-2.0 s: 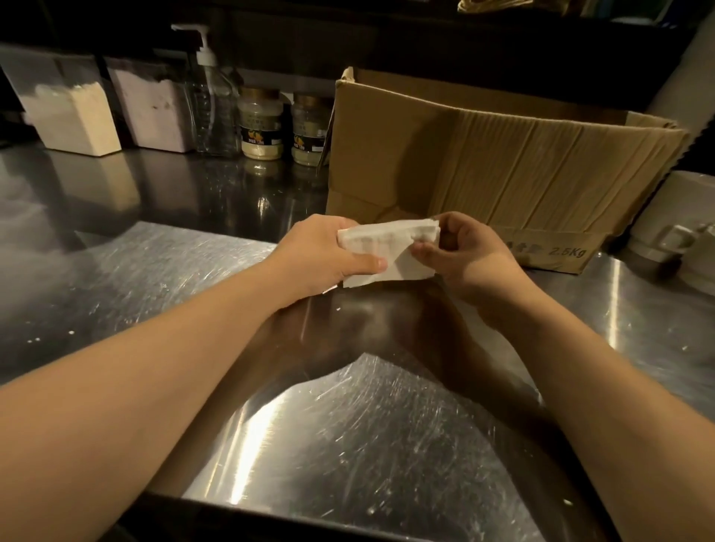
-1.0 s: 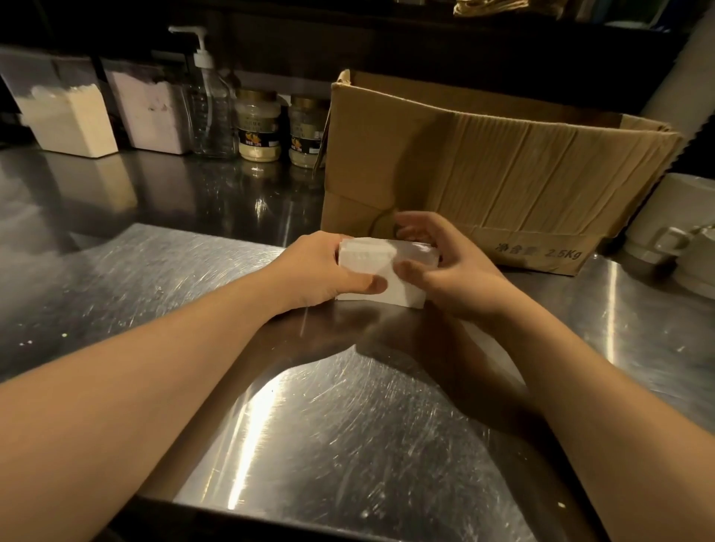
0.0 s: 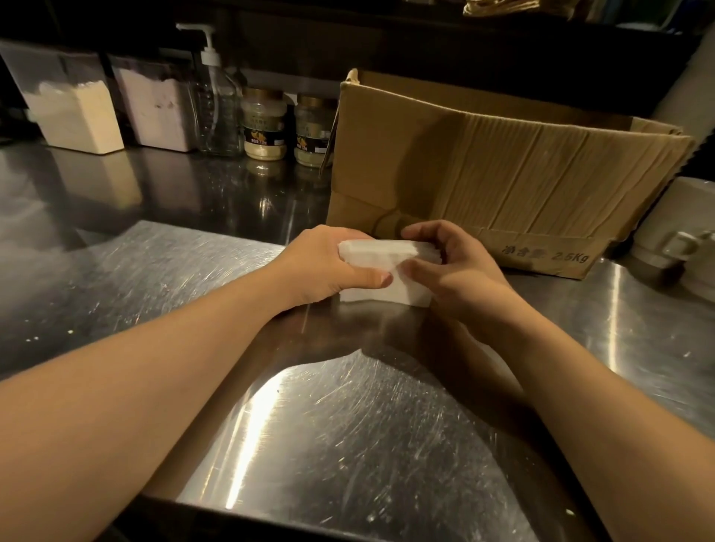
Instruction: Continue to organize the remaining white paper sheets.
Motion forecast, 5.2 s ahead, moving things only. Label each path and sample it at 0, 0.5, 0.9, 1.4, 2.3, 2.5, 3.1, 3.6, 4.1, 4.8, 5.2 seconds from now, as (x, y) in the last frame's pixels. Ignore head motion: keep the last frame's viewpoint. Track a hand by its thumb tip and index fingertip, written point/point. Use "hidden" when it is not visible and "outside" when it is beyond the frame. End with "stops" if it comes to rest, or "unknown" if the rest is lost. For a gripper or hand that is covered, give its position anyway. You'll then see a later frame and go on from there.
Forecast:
stack of white paper sheets: (389, 269) (393, 274) (378, 264) (360, 255) (357, 252) (355, 250) (354, 252) (352, 252) (355, 256) (374, 269) (368, 262)
left hand: (391, 277)/(384, 255) (382, 286)/(386, 250) (380, 198)/(418, 257) (373, 204)/(404, 229) (369, 200)/(389, 227) (366, 198)/(388, 226) (364, 198)/(385, 226) (371, 203)/(385, 230) (367, 206)/(383, 231) (391, 207)/(424, 238) (397, 230)/(415, 239)
right hand: (398, 263)/(404, 232) (392, 287)/(406, 247) (413, 251)/(397, 229) (369, 249)/(383, 225) (361, 274)/(372, 254) (347, 283)/(360, 255) (357, 270)/(365, 251) (348, 273)/(358, 259) (378, 262)/(375, 252) (408, 229)/(402, 222) (343, 319)/(381, 181)

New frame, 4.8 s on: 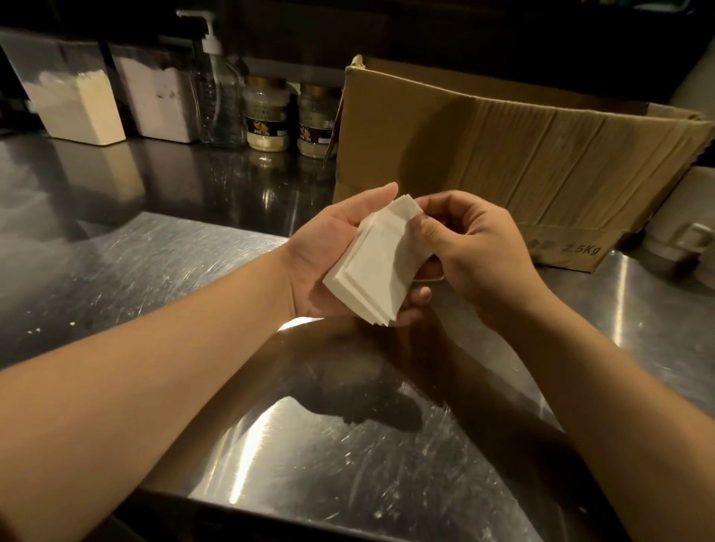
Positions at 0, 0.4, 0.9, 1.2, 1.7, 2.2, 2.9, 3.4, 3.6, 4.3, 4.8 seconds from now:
stack of white paper sheets: (380, 260) (374, 253) (371, 273) (396, 241) (398, 257) (397, 259) (406, 242) (392, 259) stops
left hand: (397, 196)/(431, 229) (404, 220)/(422, 229) (391, 270)/(426, 264) (398, 276)/(394, 255) (394, 278)/(383, 242) (392, 279)/(390, 250) (394, 271)/(387, 249) (392, 276)/(385, 251) (384, 267)/(373, 253) (393, 280)/(379, 253) (392, 266)/(378, 248)
right hand: (415, 219)/(409, 211) (348, 311)/(388, 168) (392, 255)/(388, 227) (414, 238)/(414, 225) (420, 261)/(417, 244) (398, 264)/(405, 222) (416, 238)/(423, 212) (407, 265)/(413, 241) (417, 261)/(418, 256) (405, 268)/(416, 246) (417, 255)/(414, 241)

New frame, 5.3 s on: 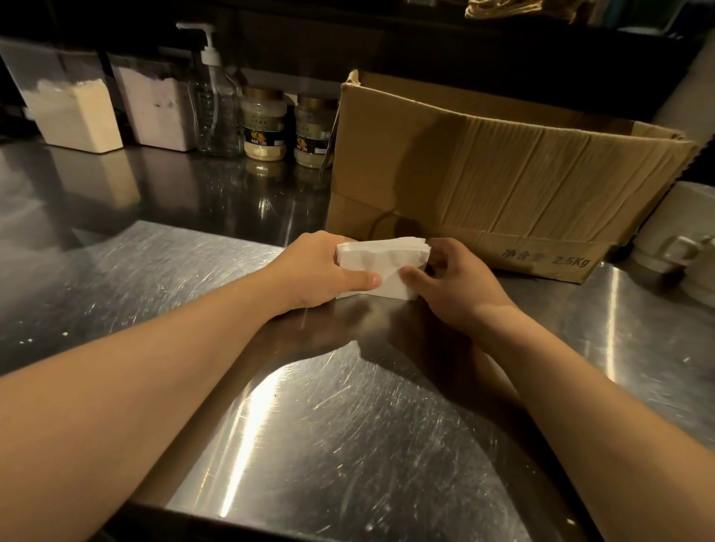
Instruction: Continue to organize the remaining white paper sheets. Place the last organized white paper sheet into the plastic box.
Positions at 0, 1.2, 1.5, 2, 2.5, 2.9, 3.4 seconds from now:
stack of white paper sheets: (383, 267) (388, 263) (377, 232) (303, 35) outside outside outside
left hand: (381, 275)/(374, 257) (373, 265)/(375, 249) (364, 261)/(360, 240) (298, 75)/(305, 69) outside outside outside
right hand: (401, 264)/(417, 240) (397, 259)/(401, 237) (371, 217)/(379, 188) outside outside outside outside

